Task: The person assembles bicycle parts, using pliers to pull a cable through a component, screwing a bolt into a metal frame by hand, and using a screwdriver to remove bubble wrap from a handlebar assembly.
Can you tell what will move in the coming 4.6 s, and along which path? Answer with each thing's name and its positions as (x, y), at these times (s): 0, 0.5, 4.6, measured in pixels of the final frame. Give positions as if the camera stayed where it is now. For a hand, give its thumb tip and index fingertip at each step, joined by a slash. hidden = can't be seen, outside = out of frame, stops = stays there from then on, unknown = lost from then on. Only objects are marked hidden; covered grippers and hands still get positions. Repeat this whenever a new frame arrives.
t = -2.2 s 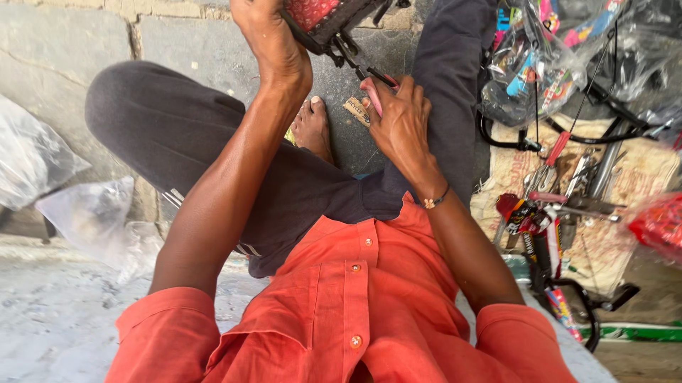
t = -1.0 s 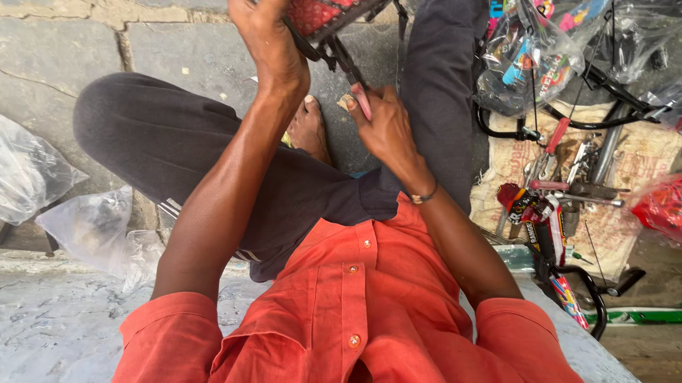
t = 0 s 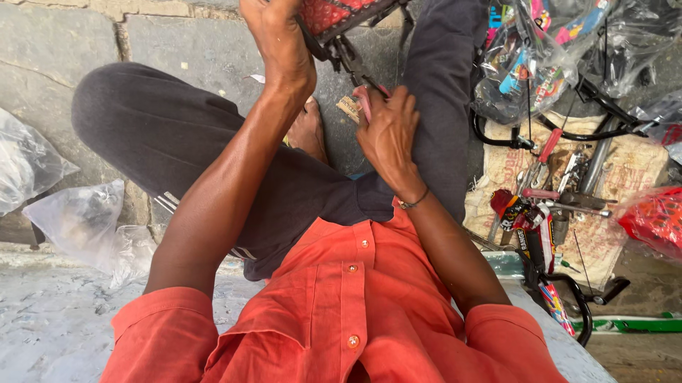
right hand: (362, 109)/(369, 95) (346, 115)/(353, 130) (350, 131)/(342, 122)

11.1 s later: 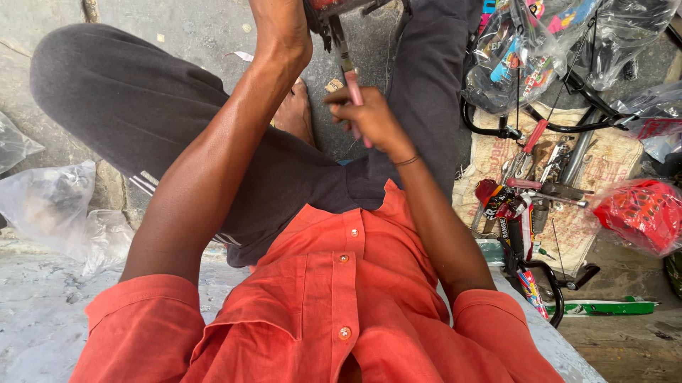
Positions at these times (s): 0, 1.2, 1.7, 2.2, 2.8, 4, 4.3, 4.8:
pink-handled pliers: (348, 70) (375, 64) (383, 53) (366, 71) (442, 56) (462, 147) (461, 165) (422, 163)
bubble-wrapped red and black bicycle carrier seat with backrest: hidden hidden hidden hidden outside (375, 19) (375, 61) (373, 78)
right hand: (335, 106)/(331, 99) (358, 87)/(370, 67) (376, 86)/(382, 67) (343, 101)/(354, 82) (423, 39)/(420, 19) (446, 188)/(436, 152) (438, 196)/(453, 165) (423, 180)/(426, 161)

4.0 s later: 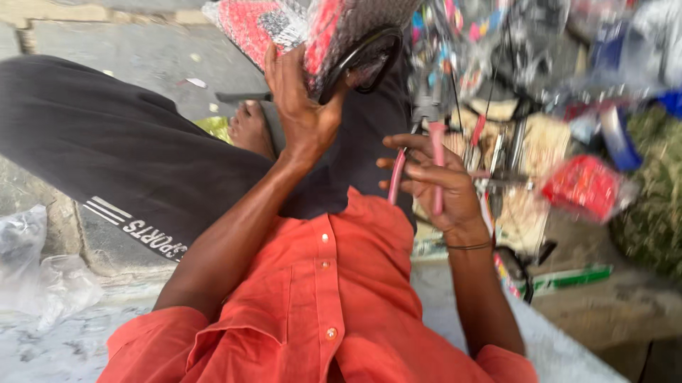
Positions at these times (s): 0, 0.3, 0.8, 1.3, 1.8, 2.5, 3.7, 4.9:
pink-handled pliers: (423, 133) (428, 151) (395, 157) (417, 145) (401, 157) (402, 155) (404, 153) (418, 145)
bubble-wrapped red and black bicycle carrier seat with backrest: (325, 37) (334, 74) (336, 89) (339, 85) (342, 79) (343, 80) (340, 81) (338, 83)
left hand: (347, 81)/(308, 50) (364, 108)/(336, 81) (359, 116)/(340, 86) (369, 110)/(345, 87) (369, 110)/(349, 85) (371, 110)/(351, 87) (367, 115)/(348, 85) (371, 111)/(348, 84)
right hand: (416, 172)/(403, 142) (415, 183)/(421, 152) (398, 172)/(399, 154) (418, 169)/(423, 151) (401, 184)/(394, 171) (404, 184)/(397, 167) (407, 180)/(400, 166) (412, 170)/(419, 145)

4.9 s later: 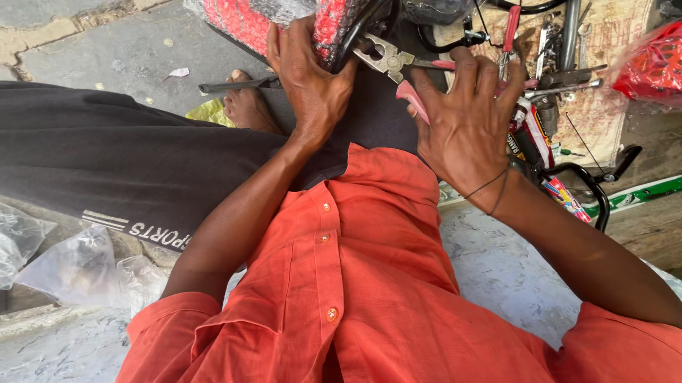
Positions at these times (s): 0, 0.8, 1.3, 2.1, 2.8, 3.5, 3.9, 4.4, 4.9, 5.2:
pink-handled pliers: (416, 74) (413, 72) (399, 100) (411, 74) (420, 102) (403, 91) (425, 86) (415, 91) (434, 68) (419, 86)
bubble-wrapped red and black bicycle carrier seat with backrest: (307, 23) (306, 23) (312, 21) (310, 27) (317, 31) (316, 37) (312, 34) stops
right hand: (415, 109)/(415, 75) (413, 104)/(416, 73) (407, 129)/(403, 130) (426, 101)/(429, 79) (416, 143)/(414, 103) (413, 129)/(417, 116) (427, 126)/(428, 94) (424, 122)/(418, 91) (439, 107)/(434, 75) (414, 113)/(415, 98)

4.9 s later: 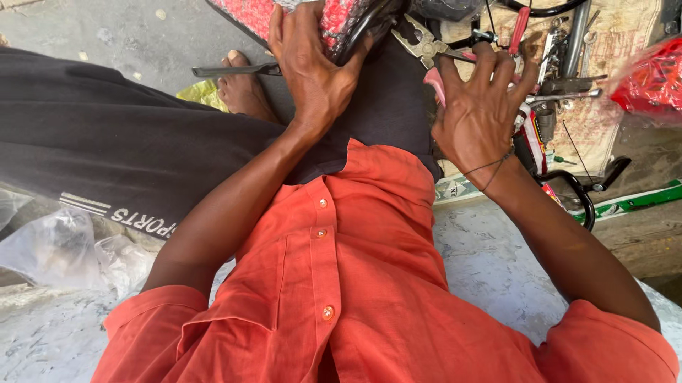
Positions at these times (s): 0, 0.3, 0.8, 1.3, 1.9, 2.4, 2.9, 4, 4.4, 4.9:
pink-handled pliers: (443, 62) (426, 80) (442, 60) (436, 72) (428, 78) (427, 81) (458, 52) (446, 79) (426, 88) (434, 64)
bubble-wrapped red and black bicycle carrier seat with backrest: (314, 16) (320, 15) (315, 13) (313, 10) (313, 17) (315, 15) outside (322, 10) (316, 9) (311, 17)
left hand: (365, 37)/(325, 4) (368, 39)/(331, 10) (367, 38)/(327, 1) (367, 35)/outside (366, 37)/(327, 2) (371, 42)/(332, 9) (375, 14)/outside (359, 51)/(323, 32) (367, 48)/(327, 18) (364, 42)/(323, 16)
right hand: (446, 103)/(442, 69) (420, 107)/(421, 92) (451, 97)/(447, 61) (430, 117)/(428, 82) (434, 117)/(425, 91) (429, 111)/(420, 94) (456, 69)/(488, 34) (444, 113)/(444, 75) (419, 117)/(415, 100) (439, 100)/(439, 66)

